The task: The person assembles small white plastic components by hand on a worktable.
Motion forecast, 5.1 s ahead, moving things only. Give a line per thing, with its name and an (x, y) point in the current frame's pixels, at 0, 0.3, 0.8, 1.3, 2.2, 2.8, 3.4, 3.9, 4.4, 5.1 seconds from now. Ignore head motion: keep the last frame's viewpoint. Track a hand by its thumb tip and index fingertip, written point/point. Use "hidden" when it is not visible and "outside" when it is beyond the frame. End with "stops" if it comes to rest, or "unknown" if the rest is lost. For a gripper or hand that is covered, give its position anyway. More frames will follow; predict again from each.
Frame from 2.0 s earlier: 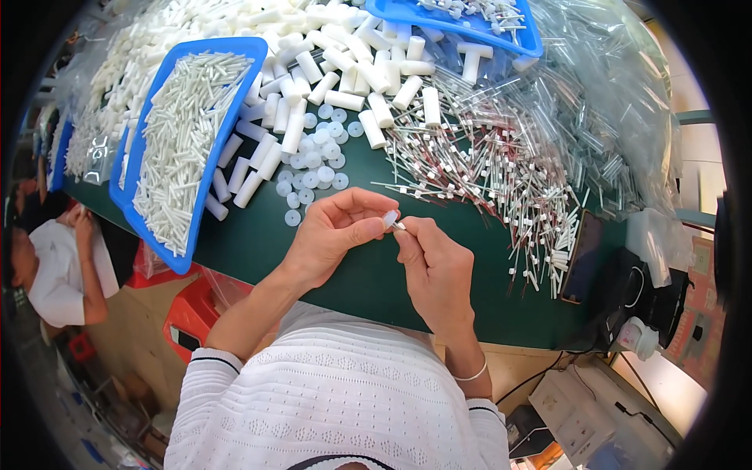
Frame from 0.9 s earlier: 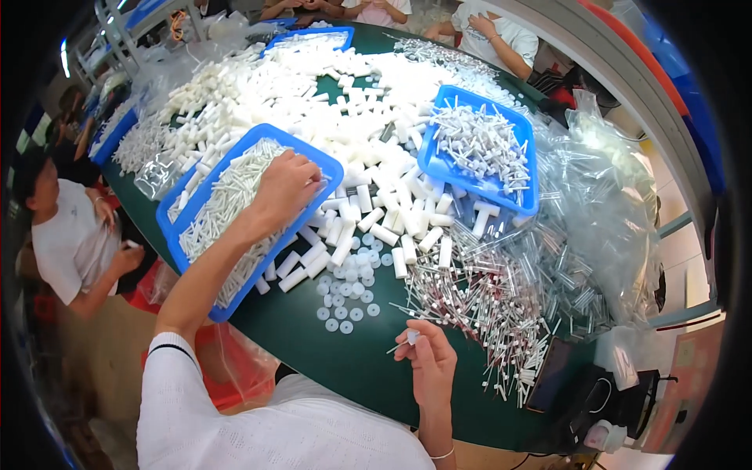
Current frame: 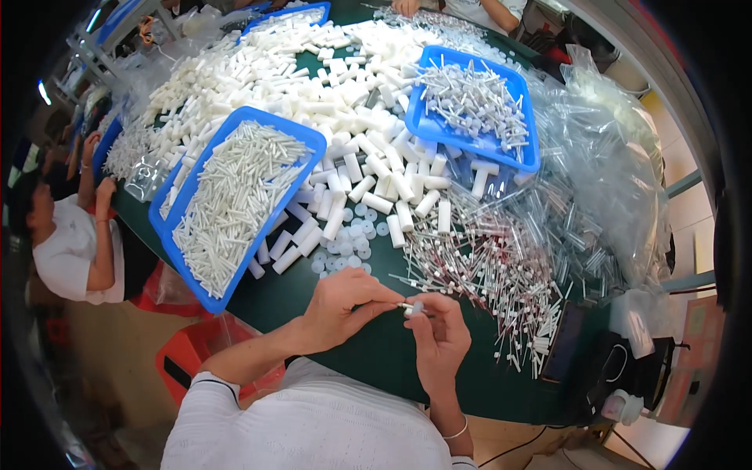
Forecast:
translucent plastic disc: (417, 308) (408, 326) hidden hidden hidden hidden hidden hidden hidden hidden
red wire with white connector: (408, 311) (401, 329) hidden hidden hidden hidden hidden hidden hidden hidden
thin white sleeve: (399, 305) (396, 327) hidden hidden hidden hidden hidden hidden hidden hidden
translucent plastic disc: hidden hidden hidden hidden (391, 279) (397, 308) (388, 329) (419, 313) (439, 302) (403, 329)
red wire with white connector: (412, 282) (412, 282) (413, 279) (418, 302) (411, 315) (406, 317) (407, 319) (408, 321) (428, 304) (397, 330)
thin white sleeve: hidden hidden hidden hidden hidden hidden hidden hidden (390, 300) (391, 326)
left hand: (389, 310)/(396, 300) (387, 329)/(393, 324) (438, 161)/(436, 140) (396, 309)/(397, 302) (384, 284)/(395, 265) (385, 311)/(400, 293) (377, 328)/(389, 309) (280, 162)/(281, 159) (382, 306)/(389, 299) (385, 325)/(389, 318)
right hand: (416, 310)/(419, 302) (401, 329)/(405, 325) (423, 296)/(425, 290) (436, 316)/(440, 311) (410, 323)/(408, 320) (404, 324)/(406, 321) (391, 330)/(380, 324) (433, 309)/(412, 297) (454, 309)/(438, 289) (409, 314)/(403, 339)

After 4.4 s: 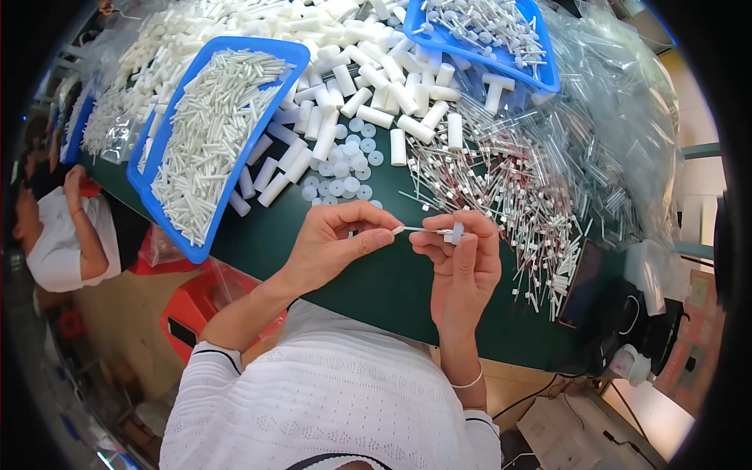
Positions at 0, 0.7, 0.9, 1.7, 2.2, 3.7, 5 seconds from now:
translucent plastic disc: (457, 233) (413, 264) (405, 269) hidden hidden hidden hidden
red wire with white connector: (444, 234) (405, 265) (411, 270) hidden hidden hidden hidden
thin white sleeve: (397, 230) (399, 260) (394, 267) hidden hidden hidden hidden
translucent plastic disc: hidden hidden hidden hidden hidden (398, 251) (452, 234)
red wire with white connector: hidden hidden hidden (441, 237) (441, 238) (408, 253) (436, 234)
left hand: (387, 238)/(396, 229) (392, 260)/(396, 251) (387, 260)/(385, 256) (281, 84)/(285, 73) (283, 72)/(280, 63) (390, 261)/(399, 238) (316, 142)/(320, 131)
right hand: (475, 241)/(455, 216) (419, 247)/(412, 275) (426, 248)/(416, 254) (442, 231)/(446, 224) (433, 243)/(430, 236) (402, 260)/(402, 254) (449, 242)/(451, 217)

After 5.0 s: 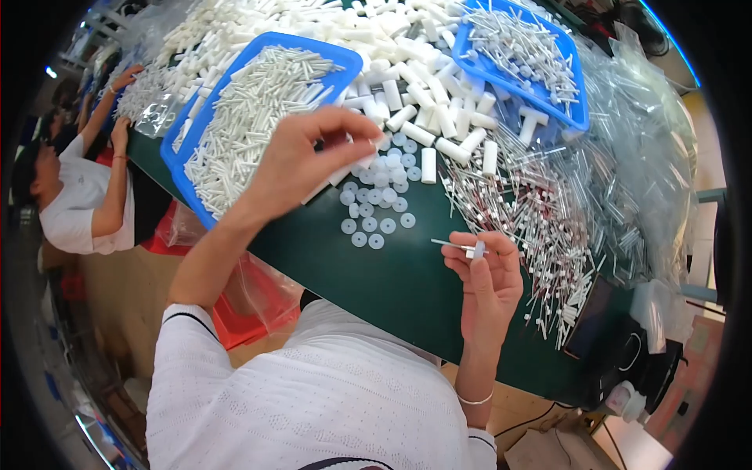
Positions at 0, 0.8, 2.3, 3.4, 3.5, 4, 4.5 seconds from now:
translucent plastic disc: (479, 250) (461, 258) hidden hidden hidden hidden hidden
red wire with white connector: (465, 249) (450, 257) hidden hidden hidden hidden hidden
thin white sleeve: (375, 148) (431, 247) hidden hidden hidden hidden hidden
translucent plastic disc: hidden hidden hidden (426, 240) (429, 249) (431, 262) (445, 286)
red wire with white connector: hidden hidden (461, 248) (443, 267) (443, 266) (436, 264) (451, 259)
left hand: (364, 146)/(369, 137) (416, 246)/(427, 237) (441, 254)/(443, 245) (415, 240)/(430, 228) (417, 248)/(432, 234) (421, 273)/(434, 255) (317, 95)/(318, 89)
right hand: (477, 258)/(480, 234) (457, 266)/(463, 247) (466, 251)/(461, 240) (440, 277)/(445, 276) (439, 275)/(444, 275) (430, 268)/(424, 265) (448, 304)/(430, 284)

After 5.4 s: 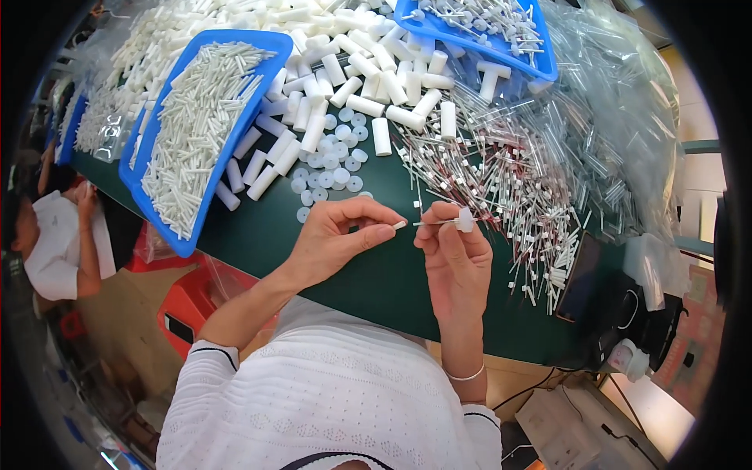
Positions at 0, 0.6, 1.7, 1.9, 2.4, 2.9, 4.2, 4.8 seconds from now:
translucent plastic disc: (465, 220) (464, 226) (408, 263) hidden hidden hidden hidden hidden
red wire with white connector: (447, 222) (449, 230) (413, 263) hidden hidden hidden hidden hidden
thin white sleeve: (399, 224) (412, 234) (397, 263) hidden hidden hidden hidden hidden
translucent plastic disc: hidden hidden hidden hidden hidden (405, 224) (392, 216) (395, 245)
red wire with white connector: (417, 204) (417, 204) (417, 204) (424, 206) (404, 219) (416, 236) (412, 238) (401, 256)
left hand: (391, 233)/(399, 222) (403, 241)/(407, 233) (392, 259)/(394, 257) (418, 89)/(410, 82) (357, 158)/(362, 150) (396, 220)/(410, 211) (380, 212)/(399, 204) (386, 250)/(398, 232)
right hand: (451, 232)/(437, 204) (439, 238)/(438, 219) (408, 265)/(411, 257) (439, 225)/(428, 206) (424, 224)/(418, 215) (418, 243)/(415, 230) (411, 248)/(413, 246) (397, 250)/(384, 239)

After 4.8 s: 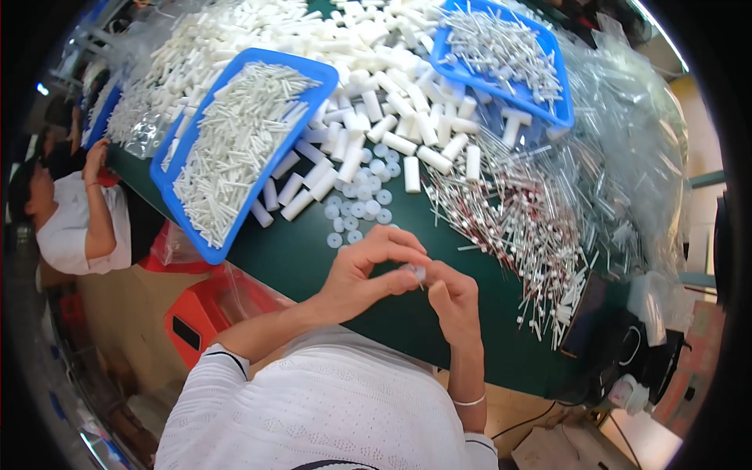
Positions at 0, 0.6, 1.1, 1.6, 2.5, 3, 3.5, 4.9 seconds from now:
translucent plastic disc: (418, 274) (439, 266) (466, 255) (422, 273) hidden hidden hidden hidden
red wire with white connector: (422, 284) (426, 278) (454, 255) (416, 273) hidden hidden hidden hidden
thin white sleeve: hidden hidden (410, 243) (409, 273) hidden hidden hidden hidden
red wire with white connector: hidden hidden hidden hidden hidden (451, 286) (451, 292) (432, 281)
left hand: (410, 278)/(422, 261) (281, 104)/(281, 101) (400, 249)/(409, 240) (401, 274)/(407, 267) (421, 265)/(441, 262) (435, 269)/(462, 267) (432, 287)/(442, 281) (397, 250)/(415, 235)
right hand: (419, 278)/(408, 268) (445, 267)/(435, 250) (470, 264)/(468, 237) (419, 274)/(418, 271) (438, 306)/(446, 290) (440, 317)/(448, 299) (447, 317)/(460, 302) (431, 291)/(436, 287)

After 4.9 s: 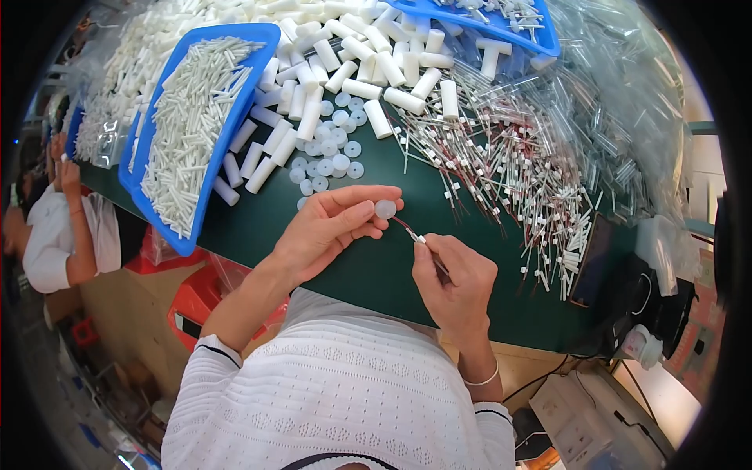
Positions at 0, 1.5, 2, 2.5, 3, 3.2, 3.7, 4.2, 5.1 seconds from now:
translucent plastic disc: (385, 209) hidden (384, 213) (393, 225) (395, 240) (390, 239) (427, 230) (421, 213) (390, 215)
red wire with white connector: (418, 239) (409, 246) (413, 244) (403, 233) (405, 242) (407, 241) (411, 238) (408, 225) (375, 227)
left hand: (372, 208)/(393, 188) (377, 225)/(392, 214) (367, 207)/(386, 191) (383, 233)/(392, 212) (388, 254)/(395, 234) (388, 253)/(396, 231) (238, 79)/(242, 74) (242, 66)/(247, 48) (288, 101)/(277, 65)
right hand: (418, 249)/(423, 244) (408, 255)/(411, 258) (415, 249)/(417, 251) (402, 243)/(407, 237) (396, 247)/(393, 244) (397, 240)/(383, 239) (433, 229)/(413, 224) (431, 212)/(413, 194) (409, 217)/(397, 200)

